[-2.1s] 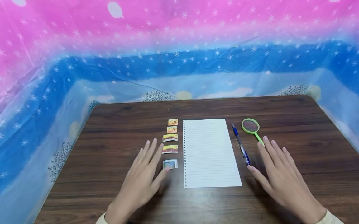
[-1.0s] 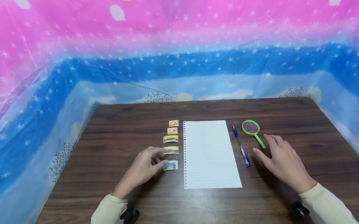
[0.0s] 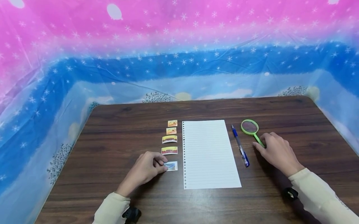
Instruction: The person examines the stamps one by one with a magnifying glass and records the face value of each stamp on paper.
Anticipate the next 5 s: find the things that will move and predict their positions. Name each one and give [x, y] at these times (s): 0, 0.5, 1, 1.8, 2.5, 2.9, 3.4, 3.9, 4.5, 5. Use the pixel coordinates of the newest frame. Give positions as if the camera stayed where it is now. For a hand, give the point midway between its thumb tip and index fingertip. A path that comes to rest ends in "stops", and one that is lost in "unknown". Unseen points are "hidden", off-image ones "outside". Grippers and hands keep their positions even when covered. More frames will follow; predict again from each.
green magnifying glass: [252, 131] [251, 131] [243, 128] [208, 137] [187, 155] [181, 162] [180, 166] [180, 167] [191, 158] [211, 145]
right hand: [251, 142] [253, 142] [246, 140] [216, 147] [198, 160] [194, 165] [192, 168] [192, 168] [201, 162] [221, 153]

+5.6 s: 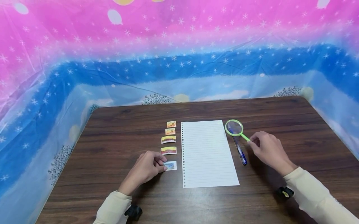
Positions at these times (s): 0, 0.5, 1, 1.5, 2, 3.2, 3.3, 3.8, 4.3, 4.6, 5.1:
green magnifying glass: [237, 131] [253, 127] [256, 129] stops
left hand: [164, 163] [164, 164] [164, 163] [164, 163] [164, 163] [172, 159] [175, 159] [188, 162] [194, 168] stops
right hand: [242, 141] [256, 138] [259, 139] [259, 141] [259, 142] [234, 144] [233, 145] [232, 145] [233, 144] [235, 141] [233, 137]

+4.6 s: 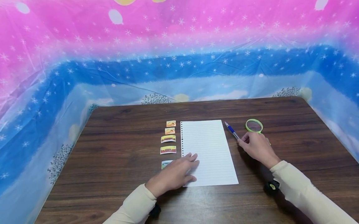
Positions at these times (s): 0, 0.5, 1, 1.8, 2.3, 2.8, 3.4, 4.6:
blue ballpoint pen: [238, 138] [237, 136] [237, 133] [235, 129] [236, 127] [236, 126] [232, 125] [216, 127]
right hand: [234, 141] [232, 136] [231, 134] [231, 129] [230, 127] [229, 125] [222, 126] [201, 130]

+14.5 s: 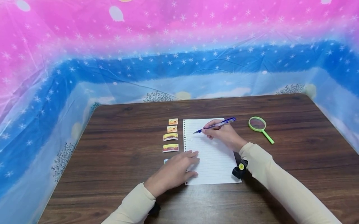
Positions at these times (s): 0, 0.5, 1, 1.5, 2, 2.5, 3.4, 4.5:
blue ballpoint pen: [215, 126] [219, 125] [226, 124] [234, 123] [243, 126] [251, 126] [252, 130] [248, 140]
left hand: [194, 165] [187, 155] [178, 150] [170, 147] [166, 148] stops
right hand: [199, 130] [205, 127] [214, 126] [223, 124] [233, 124] [241, 125] [247, 130] [243, 142]

